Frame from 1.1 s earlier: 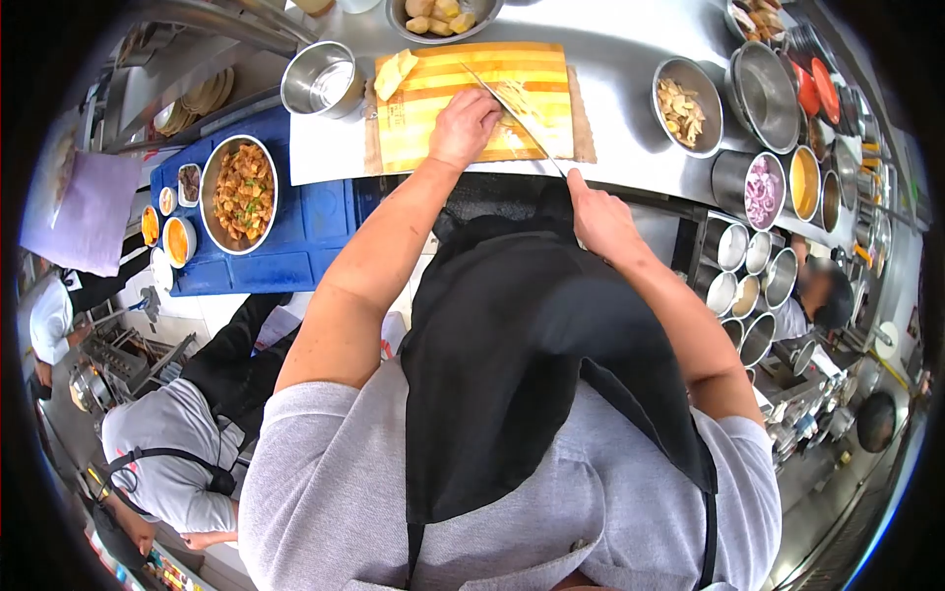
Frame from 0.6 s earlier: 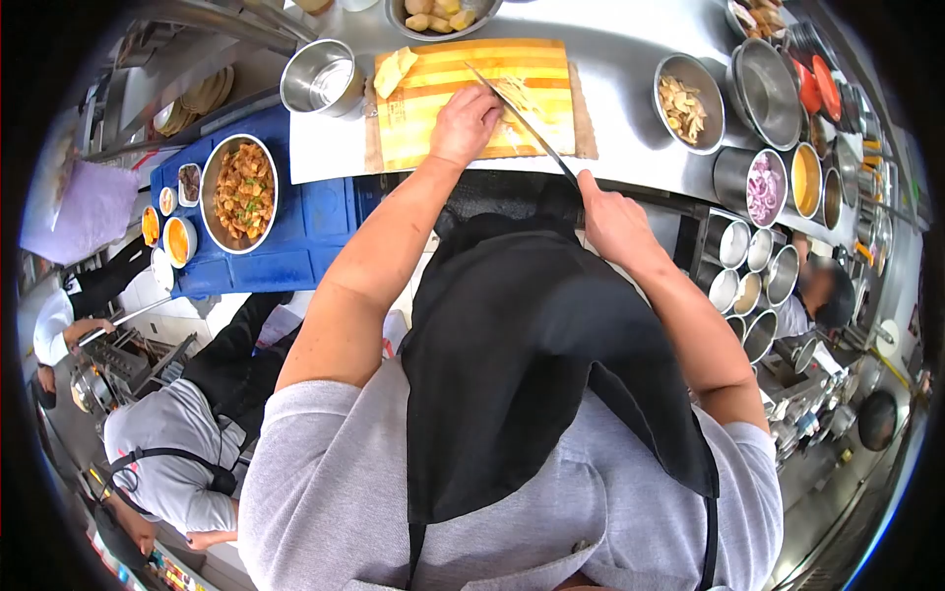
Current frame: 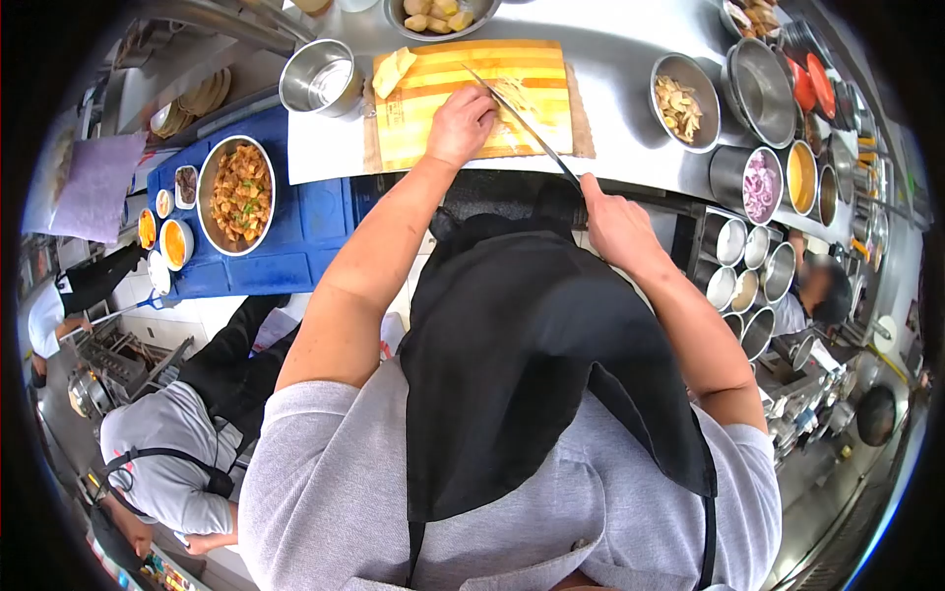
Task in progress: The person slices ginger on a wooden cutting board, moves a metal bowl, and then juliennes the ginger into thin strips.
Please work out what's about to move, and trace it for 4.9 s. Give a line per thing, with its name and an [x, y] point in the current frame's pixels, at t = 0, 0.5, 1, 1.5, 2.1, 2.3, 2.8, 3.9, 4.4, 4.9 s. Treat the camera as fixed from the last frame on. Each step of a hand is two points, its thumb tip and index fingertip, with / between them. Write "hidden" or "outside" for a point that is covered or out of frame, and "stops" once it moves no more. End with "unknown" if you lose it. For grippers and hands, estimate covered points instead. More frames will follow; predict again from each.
long kitchen knife: [532, 133] [527, 132] [520, 125] [518, 124] [512, 120] [520, 129] [512, 122] [515, 121] [517, 129] [520, 115]
left hand: [491, 110]/[493, 109] [492, 111]/[492, 107] [491, 111]/[491, 107] [486, 109]/[486, 104] [484, 106]/[488, 102] [484, 107]/[487, 104] [482, 104]/[485, 102] [483, 108]/[485, 105] [484, 107]/[485, 103] [467, 105]/[468, 90]
right hand: [601, 213]/[594, 194] [592, 211]/[586, 194] [587, 204]/[580, 185] [581, 204]/[575, 186] [579, 199]/[572, 179] [588, 208]/[580, 187] [578, 199]/[572, 182] [577, 193]/[572, 177] [574, 199]/[573, 186] [577, 188]/[574, 168]

